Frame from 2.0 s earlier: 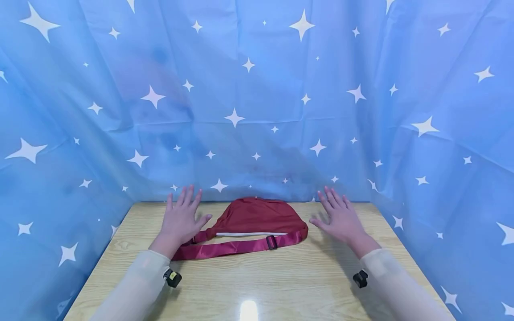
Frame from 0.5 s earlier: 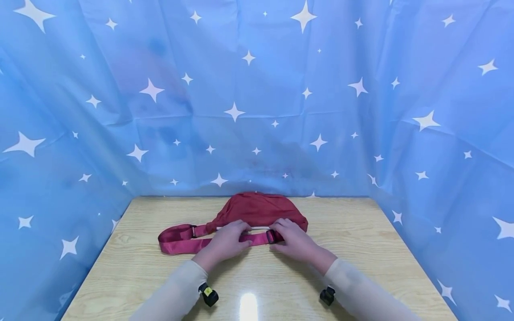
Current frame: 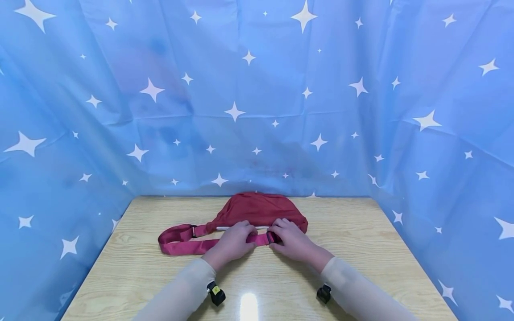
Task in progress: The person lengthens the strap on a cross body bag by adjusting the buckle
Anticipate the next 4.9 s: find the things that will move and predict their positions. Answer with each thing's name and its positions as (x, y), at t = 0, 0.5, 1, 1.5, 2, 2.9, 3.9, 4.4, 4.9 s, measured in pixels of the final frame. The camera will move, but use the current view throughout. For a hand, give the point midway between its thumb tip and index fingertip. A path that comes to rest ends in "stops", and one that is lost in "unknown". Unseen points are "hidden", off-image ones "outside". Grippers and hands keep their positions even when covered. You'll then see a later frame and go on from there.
left hand: (263, 240) (265, 237) (266, 235) (269, 234) (268, 235) (270, 233) (271, 232) (265, 235) (269, 234)

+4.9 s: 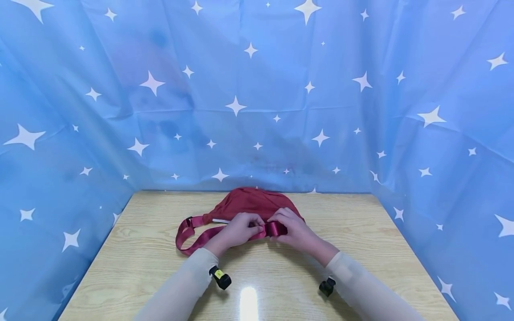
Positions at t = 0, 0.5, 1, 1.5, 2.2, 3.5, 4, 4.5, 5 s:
right hand: (275, 232) (274, 232) (275, 226) (277, 226) (278, 223) (273, 222) (271, 219) (266, 217) (273, 213)

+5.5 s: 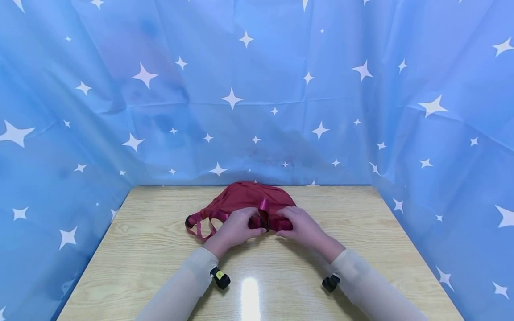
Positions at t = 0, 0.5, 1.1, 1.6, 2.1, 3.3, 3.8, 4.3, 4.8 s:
left hand: (271, 225) (270, 222) (267, 222) (267, 220) (267, 219) (264, 217) stops
right hand: (282, 224) (280, 226) (289, 227) (284, 226) (278, 226) (285, 225) (274, 221) (286, 222) (273, 217)

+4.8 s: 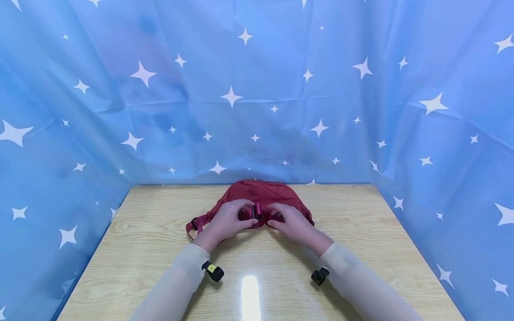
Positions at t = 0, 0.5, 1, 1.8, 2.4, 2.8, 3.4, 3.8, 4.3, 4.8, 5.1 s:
right hand: (273, 216) (273, 216) (283, 216) (270, 213) (275, 213) (274, 213) (263, 215) stops

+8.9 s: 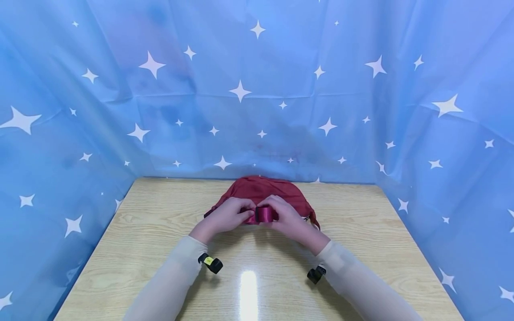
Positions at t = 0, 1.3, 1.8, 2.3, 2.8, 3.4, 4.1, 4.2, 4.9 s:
left hand: (261, 214) (254, 214) (257, 214) (258, 212) (248, 216) (252, 215) (255, 214) (254, 213) (260, 213)

